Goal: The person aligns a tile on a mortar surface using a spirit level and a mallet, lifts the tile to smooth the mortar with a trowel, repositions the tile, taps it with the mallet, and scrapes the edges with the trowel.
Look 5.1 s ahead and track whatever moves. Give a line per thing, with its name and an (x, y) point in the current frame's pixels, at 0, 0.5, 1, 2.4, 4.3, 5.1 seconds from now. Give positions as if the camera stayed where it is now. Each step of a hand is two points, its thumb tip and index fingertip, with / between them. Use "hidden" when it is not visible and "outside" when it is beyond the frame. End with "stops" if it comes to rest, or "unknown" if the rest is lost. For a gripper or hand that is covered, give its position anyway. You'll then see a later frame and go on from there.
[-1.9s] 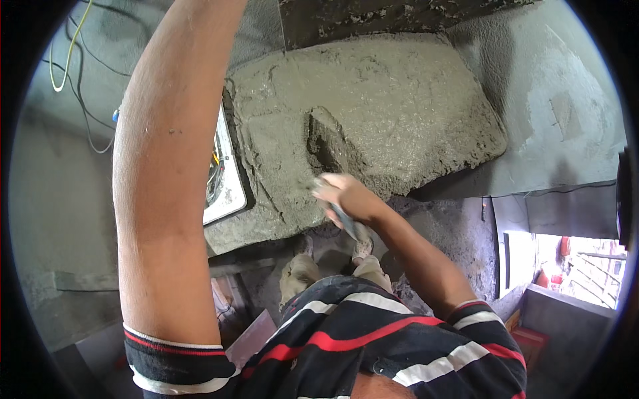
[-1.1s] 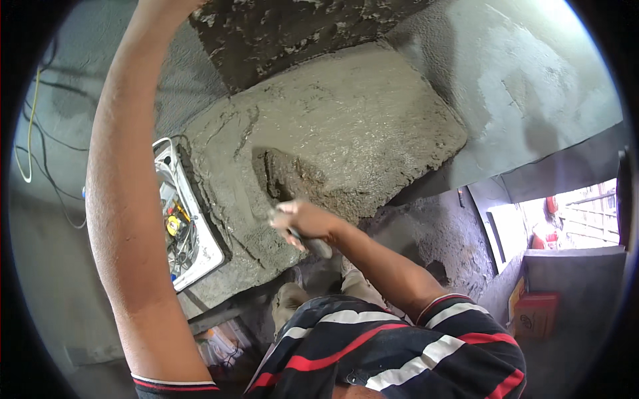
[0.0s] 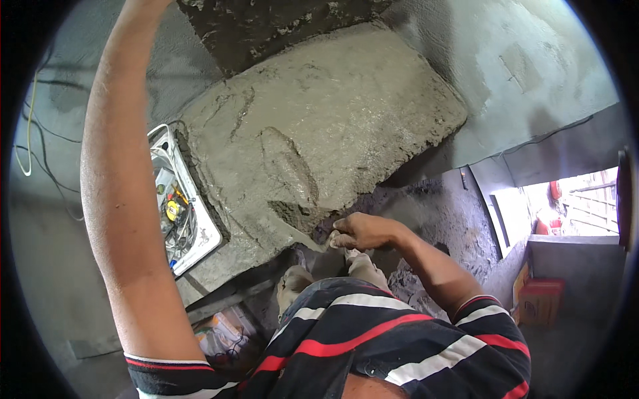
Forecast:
trowel with yellow and black handle: (312, 222) (329, 199) (340, 183) (282, 88) (414, 314) (386, 302)
large wood-grain tile: (272, 25) (278, 27) (264, 30) (286, 3) hidden hidden
left hand: outside outside outside outside (288, 179)/(285, 158) (313, 276)/(316, 264)
right hand: (336, 240)/(338, 235) (350, 221)/(344, 207) (379, 211)/(366, 194) (309, 83)/(302, 85) (405, 317)/(403, 320) (381, 306)/(380, 309)

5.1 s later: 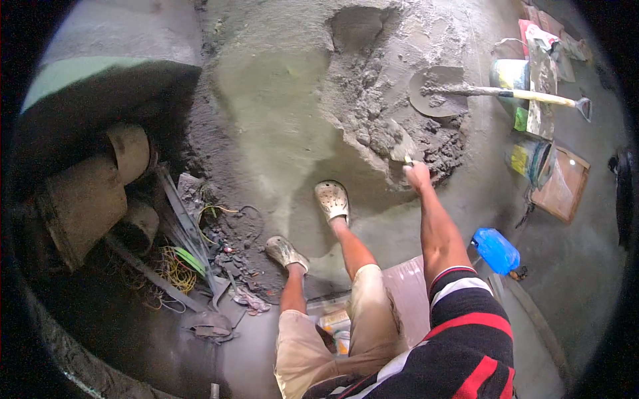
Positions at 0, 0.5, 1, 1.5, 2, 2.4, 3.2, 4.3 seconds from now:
trowel with yellow and black handle: (404, 152) (403, 139) (400, 146) outside hidden (97, 397) (76, 369) outside
left hand: (302, 259)/(287, 246) (301, 248)/(287, 234) (138, 352)/(123, 347) unknown
right hand: (405, 167)/(409, 166) (386, 147)/(386, 149) (409, 166)/(409, 163) outside outside unknown

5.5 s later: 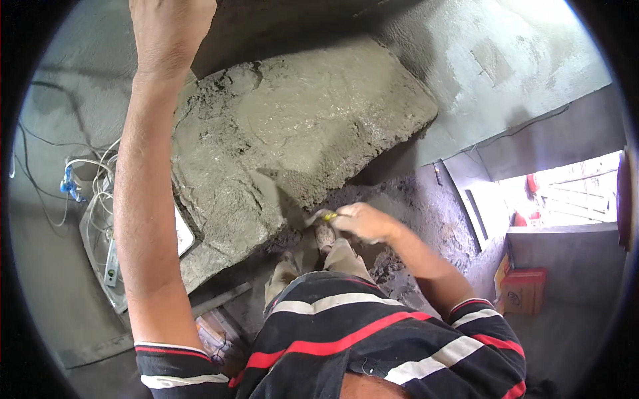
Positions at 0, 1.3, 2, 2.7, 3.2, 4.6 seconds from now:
trowel with yellow and black handle: (303, 207) (360, 114) (276, 109) (312, 182) (264, 97) (376, 62)
large wood-grain tile: (290, 22) (287, 15) (290, 1) (292, 10) outside outside
right hand: (335, 223)/(340, 231) (379, 125)/(384, 123) (302, 97)/(306, 99) (354, 160)/(348, 152) (293, 101)/(294, 102) (385, 67)/(380, 70)

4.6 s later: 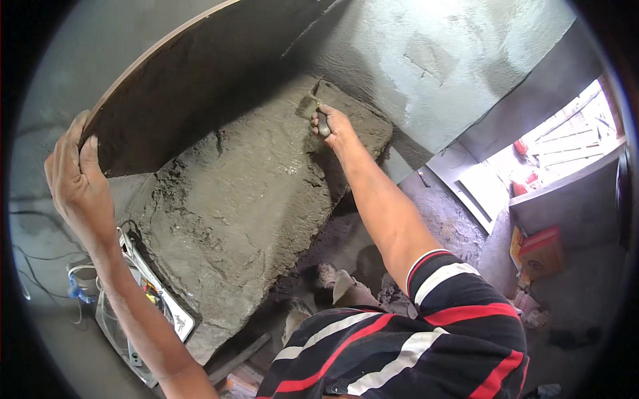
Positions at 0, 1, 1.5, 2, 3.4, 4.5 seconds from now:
trowel with yellow and black handle: (310, 104) (397, 143) (355, 118) (302, 203) (319, 121) (198, 195)
large wood-grain tile: (200, 75) (192, 81) (179, 92) (179, 92) (175, 97) (155, 132)
right hand: (321, 105)/(316, 110) (417, 159)/(418, 156) (381, 127)/(381, 126) (341, 214)/(337, 203) (349, 123)/(349, 120) (223, 181)/(229, 178)

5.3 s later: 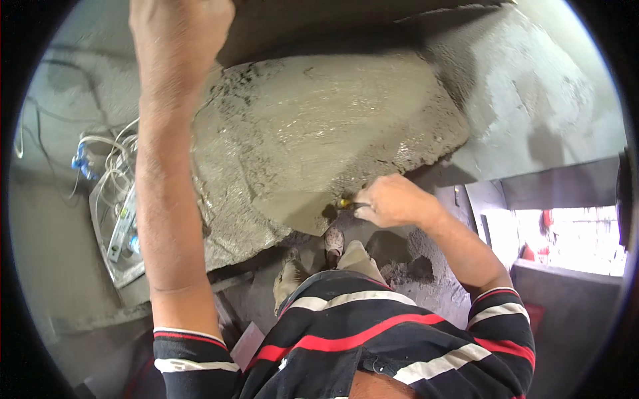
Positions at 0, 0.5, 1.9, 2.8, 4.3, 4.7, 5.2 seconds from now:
trowel with yellow and black handle: (319, 208) (378, 181) (397, 160) (216, 183) stops
large wood-grain tile: (329, 22) (318, 13) (316, 10) (372, 31) (359, 108) (352, 107) (345, 108)
left hand: outside outside outside (228, 32)/(251, 3) (310, 218)/(319, 213) (312, 217)/(320, 213) (317, 219)/(323, 211)
right hand: (362, 215)/(364, 203) (407, 206)/(400, 186) (416, 189)/(413, 176) (253, 181)/(266, 180) (423, 146)/(415, 159) (406, 152)/(396, 162) (402, 161)/(397, 177)

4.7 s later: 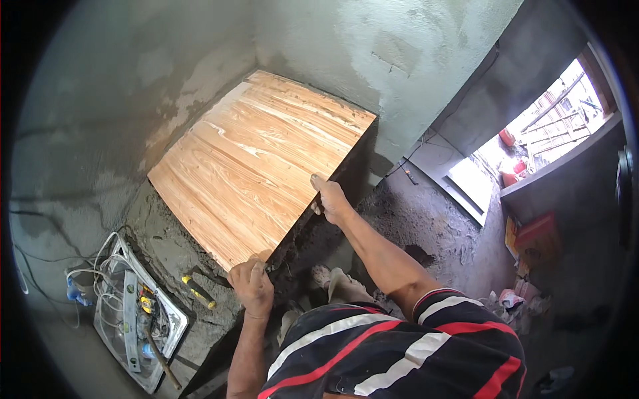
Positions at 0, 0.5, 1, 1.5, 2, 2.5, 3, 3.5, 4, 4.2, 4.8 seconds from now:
left hand: (260, 269)/(262, 264) (269, 268)/(269, 261) (274, 268)/(270, 260) (274, 266)/(267, 257) (230, 237)/(211, 224) (234, 240)/(216, 229) (238, 237)/(218, 226) (225, 194)/(205, 183) (227, 188)/(207, 178) (238, 207)/(220, 192) (155, 333)/(150, 322)
right hand: (313, 176)/(310, 190) (319, 184)/(322, 199) (320, 184)/(323, 197) (322, 181)/(324, 196) (318, 157)/(323, 146) (318, 155)/(321, 143) (319, 154)/(321, 141) (321, 154)/(324, 141) (319, 144)/(324, 133) (294, 127)/(297, 137) (231, 177)/(234, 183)

